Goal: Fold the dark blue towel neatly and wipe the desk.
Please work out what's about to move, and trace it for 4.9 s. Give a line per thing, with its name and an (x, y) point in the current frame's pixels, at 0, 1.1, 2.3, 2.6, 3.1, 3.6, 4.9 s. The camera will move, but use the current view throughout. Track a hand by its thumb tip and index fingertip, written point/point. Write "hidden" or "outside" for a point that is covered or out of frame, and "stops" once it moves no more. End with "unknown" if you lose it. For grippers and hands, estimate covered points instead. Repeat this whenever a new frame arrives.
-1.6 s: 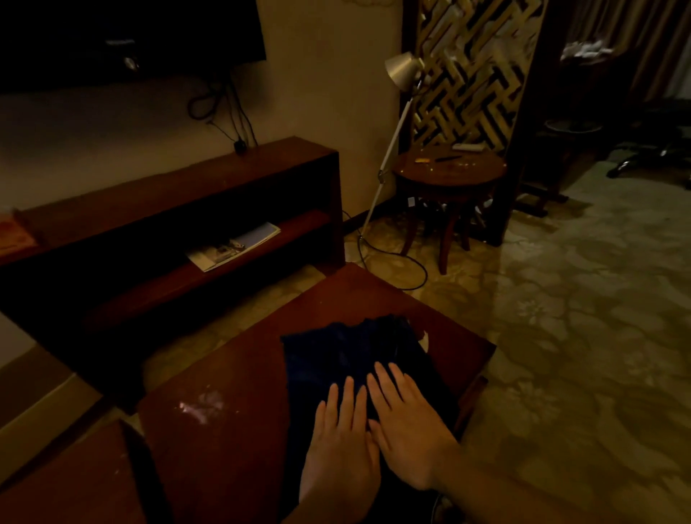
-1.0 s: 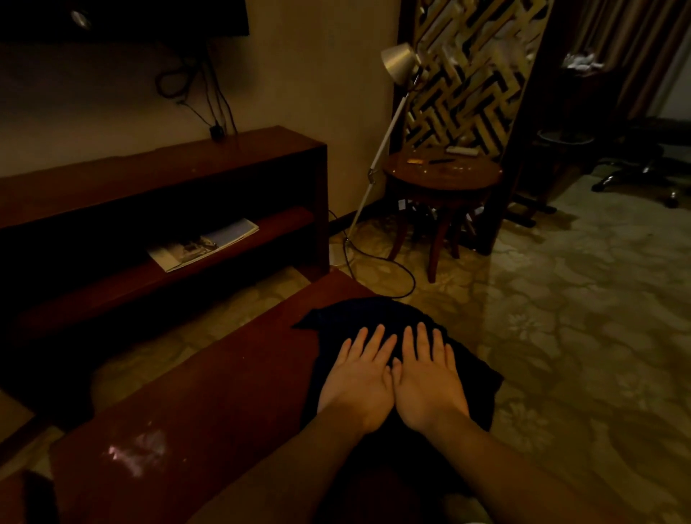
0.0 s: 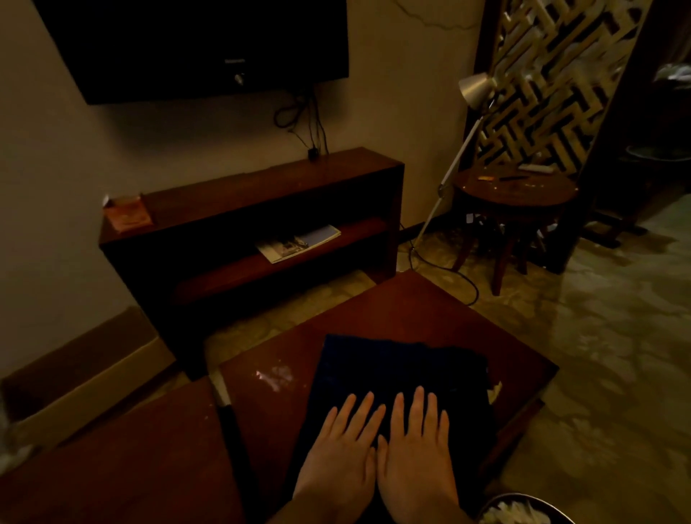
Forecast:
dark blue towel: (394, 416) (319, 361) (393, 374) (358, 351) (298, 383) (411, 372) (423, 387)
left hand: (375, 472)/(378, 418) (294, 357)/(294, 327) (389, 373)/(393, 345) (337, 345)/(340, 325) (279, 381)/(272, 351) (402, 372)/(399, 340) (410, 376)/(408, 344)
right hand: (380, 424)/(401, 433) (295, 350)/(304, 322) (394, 368)/(406, 337) (343, 340)/(353, 316) (285, 380)/(288, 346) (409, 370)/(414, 339) (416, 371)/(422, 340)

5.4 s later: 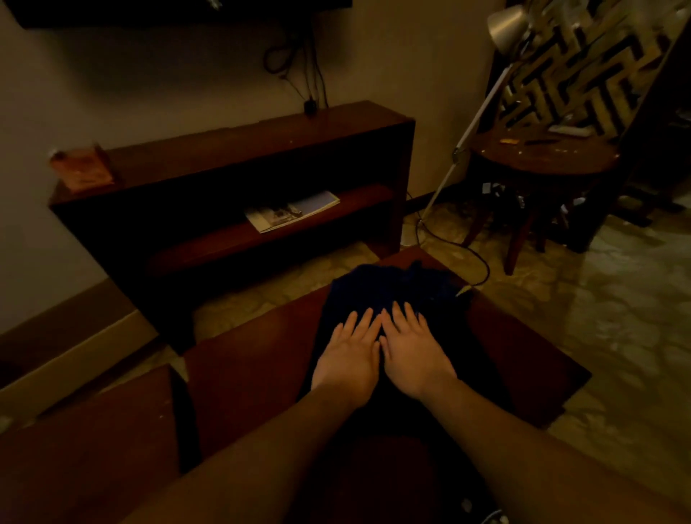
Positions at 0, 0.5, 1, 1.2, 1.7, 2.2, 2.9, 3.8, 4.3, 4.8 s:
dark blue towel: (399, 340) (318, 496) outside outside outside outside outside outside outside outside
white charger with bundled cable: outside outside outside outside outside (106, 432) (321, 365) (354, 356) stops
left hand: (374, 342)/(377, 310) (271, 503)/(286, 459) outside outside outside outside/(2, 467) (290, 404)/(280, 347) outside/(132, 464) unknown
right hand: (384, 334)/(387, 305) (313, 491)/(302, 443) outside outside outside (41, 487)/(46, 444) (327, 400)/(341, 337) outside unknown

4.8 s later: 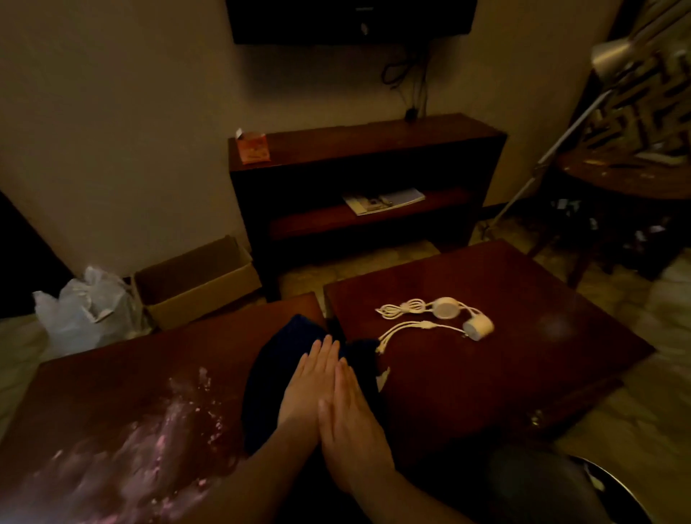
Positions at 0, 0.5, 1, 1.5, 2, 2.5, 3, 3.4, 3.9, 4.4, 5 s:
dark blue towel: (313, 394) (338, 498) (203, 463) (239, 364) (189, 403) (175, 513) (130, 516) (166, 423) (169, 417) (184, 521) (261, 400)
left hand: (335, 378)/(335, 339) (354, 435)/(356, 390) (269, 386)/(273, 350) (268, 309)/(269, 285) (205, 359)/(198, 330) (219, 453)/(208, 410) (188, 446)/(188, 404) (190, 360)/(192, 332) (200, 374)/(199, 347) (232, 453)/(220, 411) (287, 352)/(288, 325)
right hand: (327, 396)/(334, 361) (333, 477)/(352, 430) (252, 404)/(274, 372) (254, 322)/(265, 299) (197, 373)/(198, 345) (208, 492)/(211, 426) (178, 483)/(191, 421) (188, 386)/(198, 342) (198, 398)/(206, 357) (238, 481)/(243, 431) (290, 386)/(298, 335)

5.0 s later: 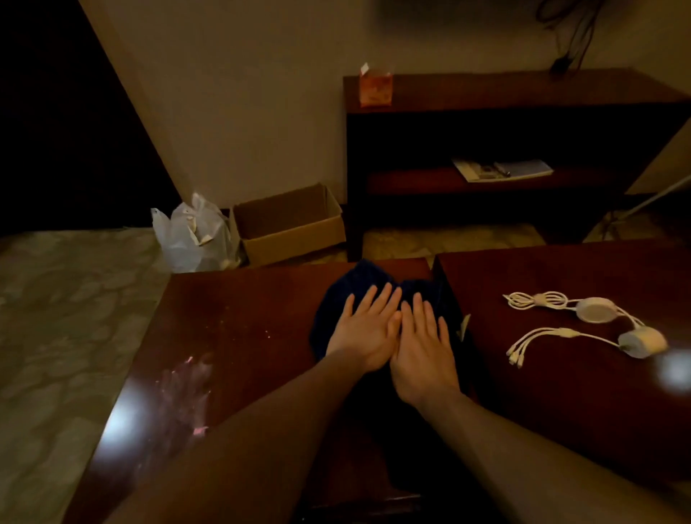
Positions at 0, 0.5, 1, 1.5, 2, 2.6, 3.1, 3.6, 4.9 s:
dark blue towel: (394, 351) (381, 341) (240, 365) (206, 413) (207, 426) (354, 341) (238, 363) (204, 433) (234, 443)
left hand: (396, 312)/(396, 287) (371, 296)/(375, 276) (228, 325)/(240, 305) (191, 389)/(198, 356) (218, 404)/(210, 364) (353, 302)/(359, 279) (228, 334)/(231, 306) (213, 410)/(206, 367) (245, 416)/(240, 374)
right hand: (393, 345)/(407, 298) (372, 312)/(385, 283) (222, 351)/(248, 311) (178, 424)/(201, 363) (196, 463)/(213, 391) (334, 328)/(353, 291) (210, 367)/(229, 320) (187, 452)/(202, 384) (243, 445)/(245, 393)

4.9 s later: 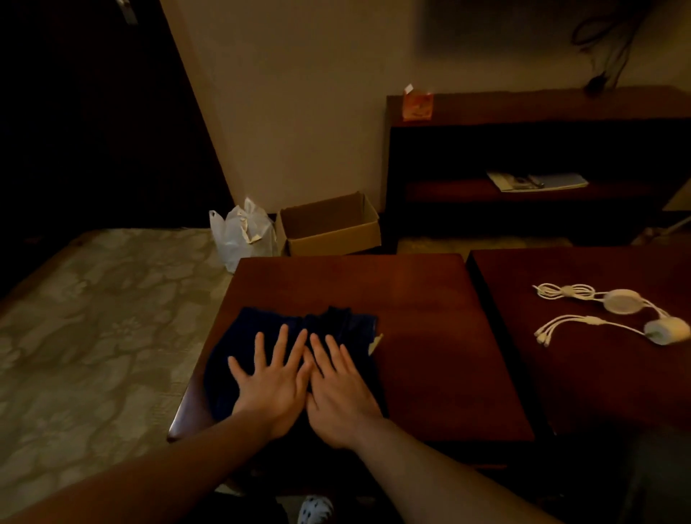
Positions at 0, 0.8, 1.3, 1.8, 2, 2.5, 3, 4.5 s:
dark blue towel: (297, 384) (437, 369) (429, 370) (439, 373) (471, 347) (437, 211) (428, 343) (394, 254)
left hand: (306, 363)/(302, 329) (441, 353)/(429, 321) (403, 349)/(392, 313) (386, 301)/(385, 298) (369, 248)/(378, 242) (356, 236)/(385, 219) (364, 422)/(355, 407) (326, 253)/(322, 244)
right hand: (306, 384)/(306, 344) (450, 367)/(449, 335) (433, 368)/(437, 353) (435, 333)/(444, 321) (456, 270)/(465, 263) (497, 248)/(490, 225) (491, 416)/(480, 400) (461, 249)/(458, 240)

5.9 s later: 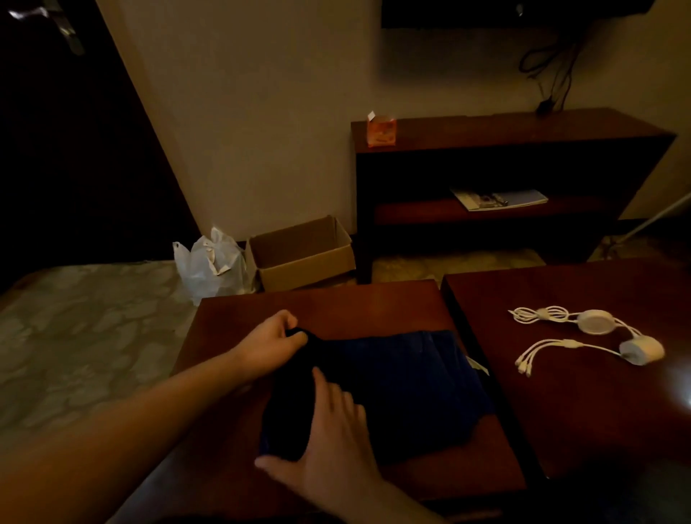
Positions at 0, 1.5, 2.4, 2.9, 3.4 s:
dark blue towel: (373, 394) (279, 357) (205, 334) (238, 329) (238, 329)
white charger with bundled cable: (585, 333) (585, 333) (585, 333) (547, 334) (527, 338)
left hand: (304, 336)/(298, 334) (252, 307)/(230, 301) (270, 310)/(271, 277) (550, 359)/(535, 301) (544, 341)/(527, 309)
right hand: (257, 457)/(313, 361) (301, 324)/(310, 319) (317, 325)/(320, 313) (548, 359)/(546, 307) (579, 356)/(583, 320)

